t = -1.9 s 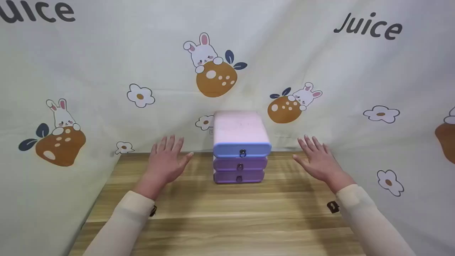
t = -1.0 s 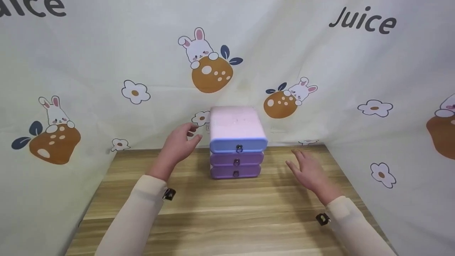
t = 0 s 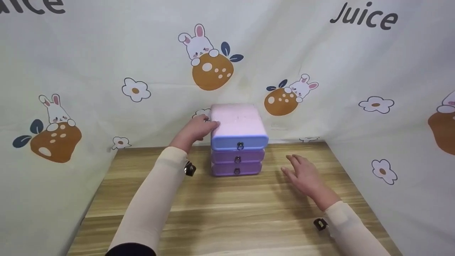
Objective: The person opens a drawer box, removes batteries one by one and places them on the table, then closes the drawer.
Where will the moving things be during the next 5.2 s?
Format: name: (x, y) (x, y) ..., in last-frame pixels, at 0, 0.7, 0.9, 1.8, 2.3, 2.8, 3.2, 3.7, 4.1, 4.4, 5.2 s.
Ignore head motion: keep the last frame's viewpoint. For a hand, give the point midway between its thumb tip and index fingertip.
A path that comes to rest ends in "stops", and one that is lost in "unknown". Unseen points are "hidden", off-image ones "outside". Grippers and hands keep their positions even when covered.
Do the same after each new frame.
right hand: (282, 164) (278, 164) (272, 163) (236, 160) (235, 159) (237, 155) (238, 153) (237, 154) (237, 155) (237, 156) (238, 159)

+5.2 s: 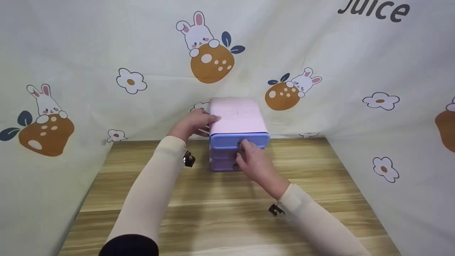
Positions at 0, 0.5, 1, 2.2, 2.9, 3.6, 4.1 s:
blue plastic drawer: (240, 140) (240, 142) (241, 143) (242, 147) (242, 149) stops
right hand: (238, 155) (237, 157) (238, 161) (240, 166) (241, 169) (242, 171) (243, 175)

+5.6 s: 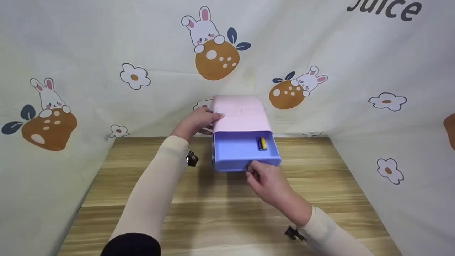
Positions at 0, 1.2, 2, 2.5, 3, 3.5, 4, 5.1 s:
right hand: (246, 178) (248, 181) (253, 146) (253, 144) (252, 143) (254, 148) (254, 149) (257, 152)

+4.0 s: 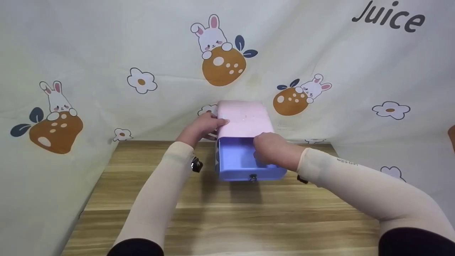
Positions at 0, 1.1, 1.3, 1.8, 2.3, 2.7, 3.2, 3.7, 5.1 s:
black battery: hidden hidden hidden hidden hidden (257, 151) (260, 149) (265, 147) (288, 135)
right hand: (258, 155) (262, 157) (262, 157) (258, 158) (259, 160) (259, 160) (260, 156) (265, 154) (281, 144)

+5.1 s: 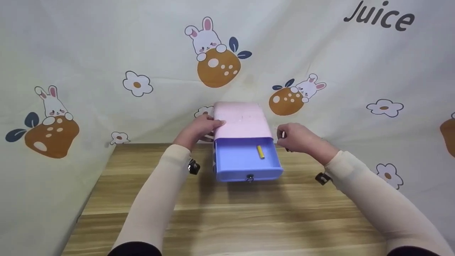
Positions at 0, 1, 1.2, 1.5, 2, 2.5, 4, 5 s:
right hand: (278, 144) (278, 135) (278, 134) (277, 135) (273, 137) (271, 141) (269, 149) (266, 151)

